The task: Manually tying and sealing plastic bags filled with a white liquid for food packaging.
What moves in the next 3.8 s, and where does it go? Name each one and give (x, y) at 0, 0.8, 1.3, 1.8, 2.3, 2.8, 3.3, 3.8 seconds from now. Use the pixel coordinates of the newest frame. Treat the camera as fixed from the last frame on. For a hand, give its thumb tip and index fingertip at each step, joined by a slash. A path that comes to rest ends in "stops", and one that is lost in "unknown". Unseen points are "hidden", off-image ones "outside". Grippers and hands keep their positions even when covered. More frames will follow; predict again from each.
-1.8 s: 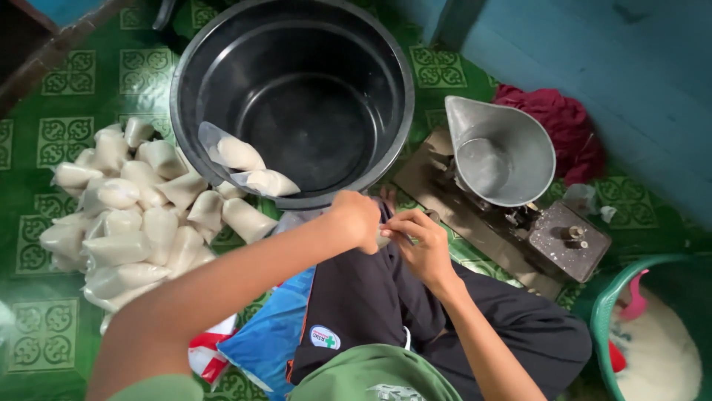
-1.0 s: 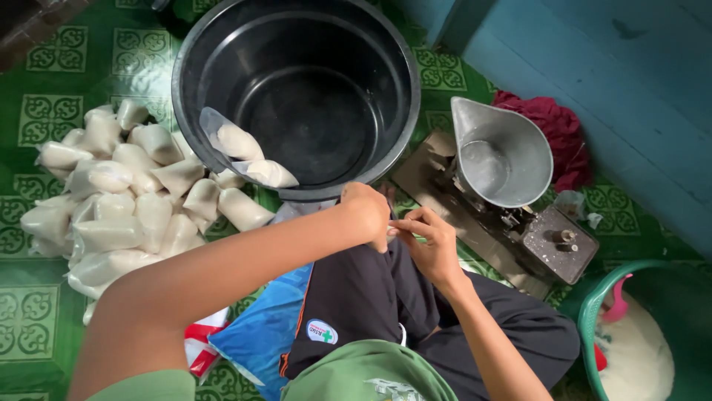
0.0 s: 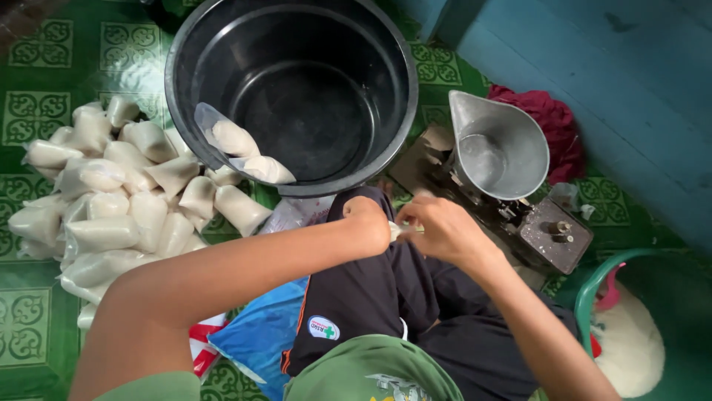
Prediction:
small plastic bag with white filling: (395, 232) (390, 245) (388, 253) (387, 261) (397, 286) (400, 268) (392, 226) (387, 268)
left hand: (383, 234)/(374, 224) (360, 244)/(367, 238) (372, 246)/(367, 246) (367, 256)/(362, 260) (373, 285)/(375, 287) (371, 269)/(372, 277) (370, 236)/(373, 247) (364, 259)/(363, 267)
right hand: (398, 237)/(406, 224) (398, 239)/(401, 236) (400, 243)/(411, 248) (394, 264)/(396, 252) (413, 287)/(404, 280) (423, 273)/(414, 260) (412, 242)/(410, 241) (416, 266)/(413, 265)

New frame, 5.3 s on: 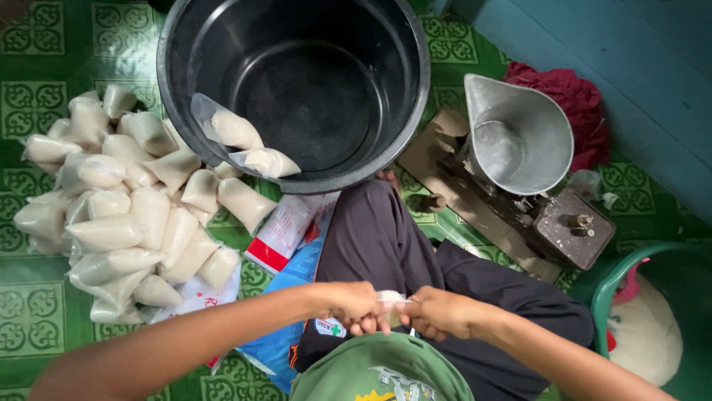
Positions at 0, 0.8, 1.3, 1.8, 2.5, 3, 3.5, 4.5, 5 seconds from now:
small plastic bag with white filling: (390, 306) (387, 306) (390, 302) (398, 299) (538, 280) outside (666, 352) (500, 270) (595, 197)
left hand: (384, 313)/(385, 333) (396, 310)/(403, 337) (398, 312)/(403, 339) (401, 317)/(403, 337) (537, 280)/(502, 277) outside/(684, 388) (526, 356)/(516, 369) (511, 255)/(478, 259) (536, 257)/(548, 276)
right hand: (396, 305)/(408, 322) (406, 316)/(414, 339) (414, 321)/(416, 332) (414, 324)/(408, 332) (518, 299)/(524, 316) unknown

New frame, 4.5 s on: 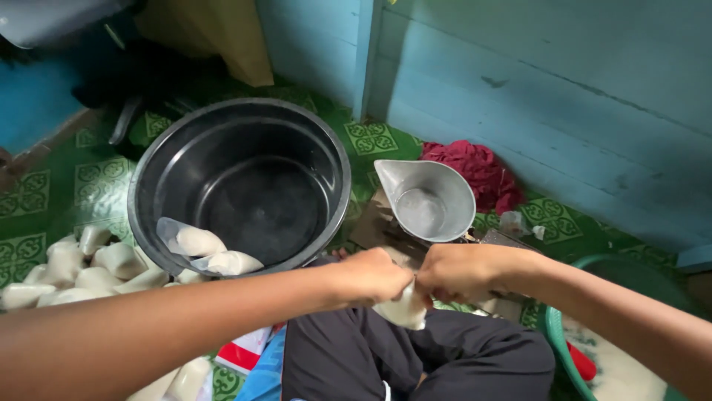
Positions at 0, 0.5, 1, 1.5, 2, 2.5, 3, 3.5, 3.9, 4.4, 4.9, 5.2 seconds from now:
small plastic bag with white filling: (403, 306) (458, 233) (446, 360) (360, 309) (335, 308) (332, 311) (336, 313) (332, 304) (325, 304) stops
left hand: (407, 292)/(389, 303) (418, 287)/(429, 300) (421, 338)/(419, 364) (349, 300)/(338, 317) (325, 303)/(335, 318) (328, 309)/(334, 307) (327, 303)/(322, 297) (332, 300)/(333, 303) (331, 295)/(319, 296) (327, 297)/(317, 291) (325, 297)/(312, 295) (330, 302)/(314, 295)
right hand: (418, 288)/(432, 306) (429, 285)/(431, 307) (463, 324)/(452, 322) (373, 296)/(388, 308) (349, 299)/(356, 310) (342, 310)/(339, 308) (342, 303)/(346, 295) (339, 297)/(341, 289) (335, 297)/(329, 294) (331, 295)/(328, 297) (337, 294)/(331, 297) (334, 301)/(333, 300)

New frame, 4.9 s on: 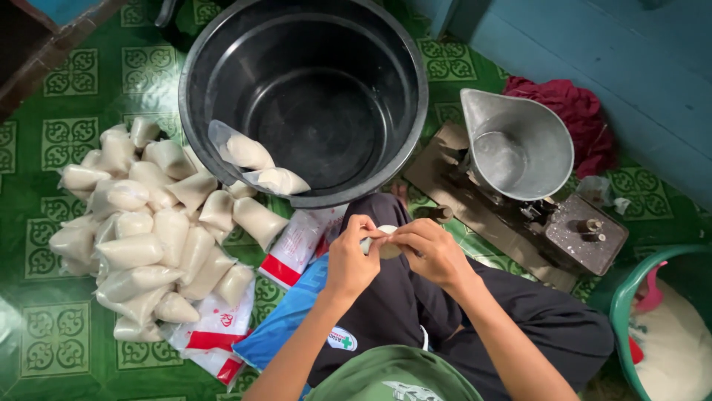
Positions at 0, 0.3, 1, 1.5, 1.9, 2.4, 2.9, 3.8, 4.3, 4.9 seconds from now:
left hand: (385, 237)/(373, 234) (392, 244)/(377, 235) (392, 248)/(394, 245) (390, 246)/(388, 246) (375, 244)/(370, 251) (383, 256)/(378, 247) (383, 247)/(371, 256) (385, 248)/(380, 258) (393, 240)/(384, 243) (389, 241)/(385, 228)
right hand: (398, 237)/(393, 239) (396, 244)/(396, 243) (402, 260)/(397, 255) (401, 260)/(398, 257) (399, 247)/(396, 251) (396, 249)/(395, 253) (387, 250)/(397, 252) (394, 231)/(404, 246) (391, 221)/(394, 233) (382, 238)/(385, 230)

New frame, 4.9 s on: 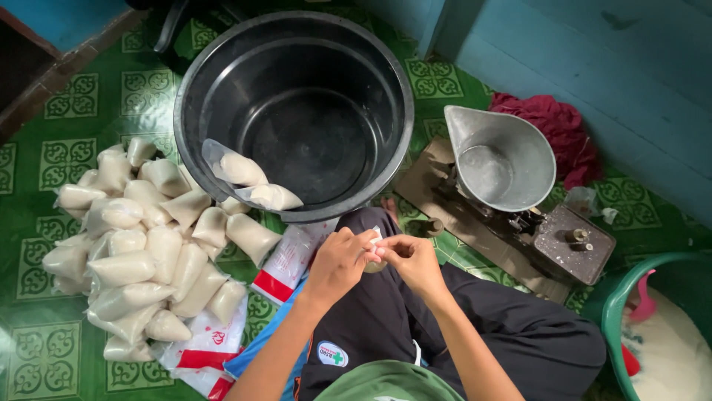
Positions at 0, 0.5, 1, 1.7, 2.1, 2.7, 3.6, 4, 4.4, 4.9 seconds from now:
small plastic bag with white filling: (374, 253) (375, 249) (374, 249) (369, 245) (372, 244) (372, 246) (369, 247) (363, 247) (379, 243) (345, 278)
left hand: (379, 253)/(375, 241) (376, 254)/(376, 244) (370, 250)/(362, 203) (371, 257)/(366, 216) (373, 254)/(378, 246) (368, 255)/(367, 255) (362, 238)/(356, 240) (350, 233)/(351, 235) (297, 266)/(287, 262) (267, 330)/(246, 346)
right hand: (373, 250)/(376, 242) (373, 248)/(372, 244) (389, 242)/(377, 252) (375, 254)/(375, 253) (376, 258)/(376, 258) (371, 257)/(375, 259) (375, 251)/(375, 256) (351, 275)/(378, 239) (399, 241)/(376, 233) (350, 282)/(341, 259)

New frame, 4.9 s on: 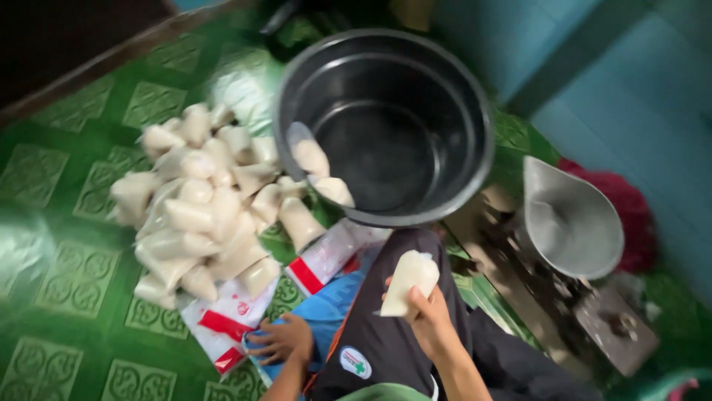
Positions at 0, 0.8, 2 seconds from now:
small plastic bag with white filling: (409, 283) (297, 242) (270, 207)
left hand: (287, 314)/(263, 323) (293, 318)/(284, 318) (290, 315)/(284, 316)
right hand: (415, 288)/(403, 265) (299, 253)/(312, 234) (338, 175)/(341, 168)

